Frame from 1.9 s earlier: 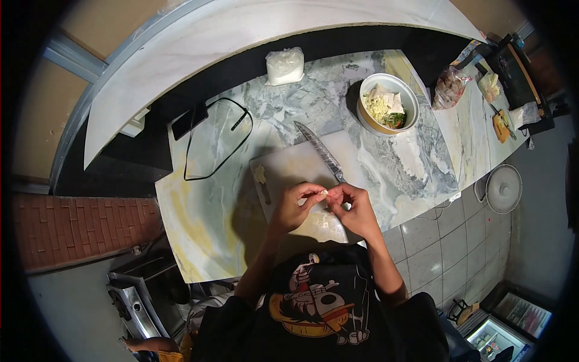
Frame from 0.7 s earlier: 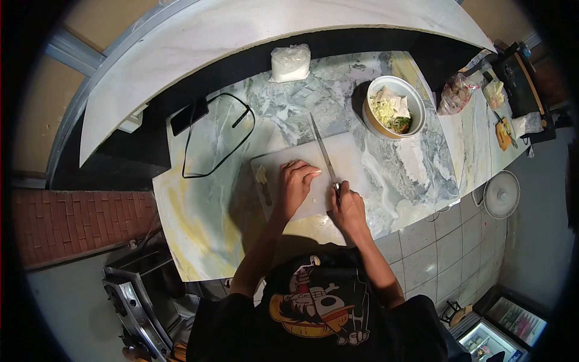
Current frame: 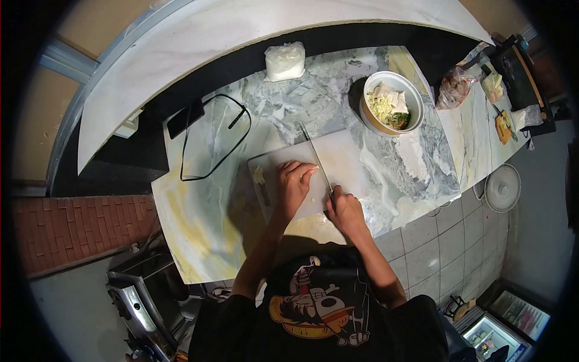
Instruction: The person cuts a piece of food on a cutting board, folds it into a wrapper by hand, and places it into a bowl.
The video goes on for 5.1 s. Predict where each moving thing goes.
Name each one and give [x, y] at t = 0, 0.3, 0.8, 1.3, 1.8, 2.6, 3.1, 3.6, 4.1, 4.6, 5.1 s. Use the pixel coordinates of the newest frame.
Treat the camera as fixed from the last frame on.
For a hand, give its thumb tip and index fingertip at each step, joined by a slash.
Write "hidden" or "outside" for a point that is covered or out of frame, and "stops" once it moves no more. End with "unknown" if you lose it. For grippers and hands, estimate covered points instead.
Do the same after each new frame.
kitchen knife: [321, 166] [322, 165] [317, 166] [317, 166] [317, 166] [318, 167] [326, 179] [322, 173] stops
right hand: [328, 201]/[336, 194] [330, 195]/[338, 196] [327, 199]/[334, 194] [326, 198]/[334, 198] [327, 198]/[334, 196] [331, 198]/[336, 200] [335, 211]/[343, 210] [330, 205]/[338, 205] [330, 204]/[338, 205] [333, 209]/[337, 208] [328, 204]/[337, 207]

